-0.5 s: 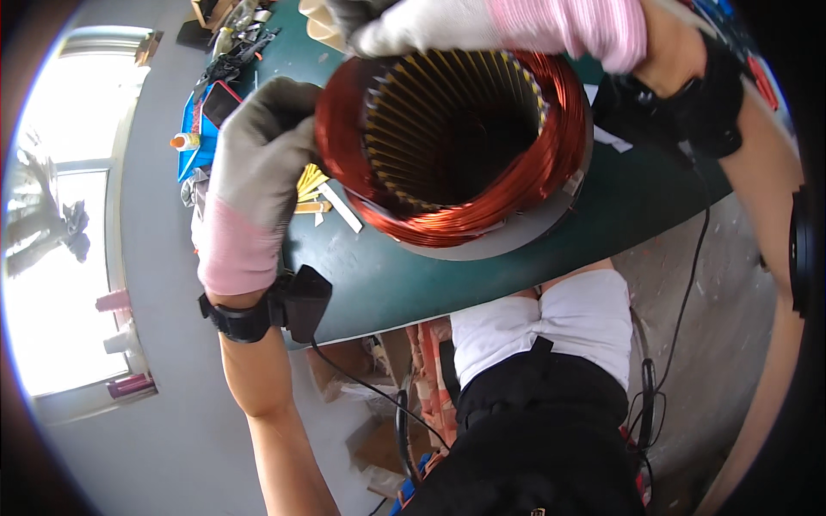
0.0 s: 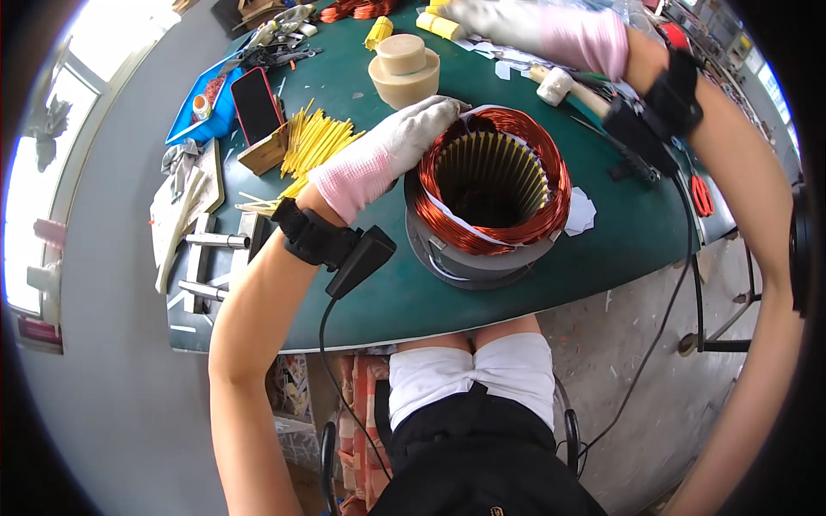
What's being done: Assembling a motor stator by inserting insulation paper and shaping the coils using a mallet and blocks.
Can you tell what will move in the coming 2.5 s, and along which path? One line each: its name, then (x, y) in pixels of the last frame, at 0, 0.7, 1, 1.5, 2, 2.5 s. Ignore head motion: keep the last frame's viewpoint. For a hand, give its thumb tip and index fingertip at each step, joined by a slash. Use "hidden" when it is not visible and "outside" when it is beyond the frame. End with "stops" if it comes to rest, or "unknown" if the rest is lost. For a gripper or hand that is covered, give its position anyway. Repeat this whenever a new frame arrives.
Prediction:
single white insulation paper piece: hidden hidden (592, 223) (606, 237) (617, 273) (564, 294)
small pile of white insulation papers: (580, 212) (580, 212) (580, 212) (582, 222) (582, 259) (583, 236)
left hand: (455, 113)/(465, 116) (417, 122)/(420, 117) (553, 347)/(576, 326) (569, 288)/(569, 254) (559, 301)/(570, 286) (552, 257)/(559, 240)
right hand: (453, 25)/(471, 51) (523, 91)/(519, 93) (592, 251)/(584, 233) (608, 281)/(618, 248) (628, 285)/(630, 279) (573, 298)/(571, 289)

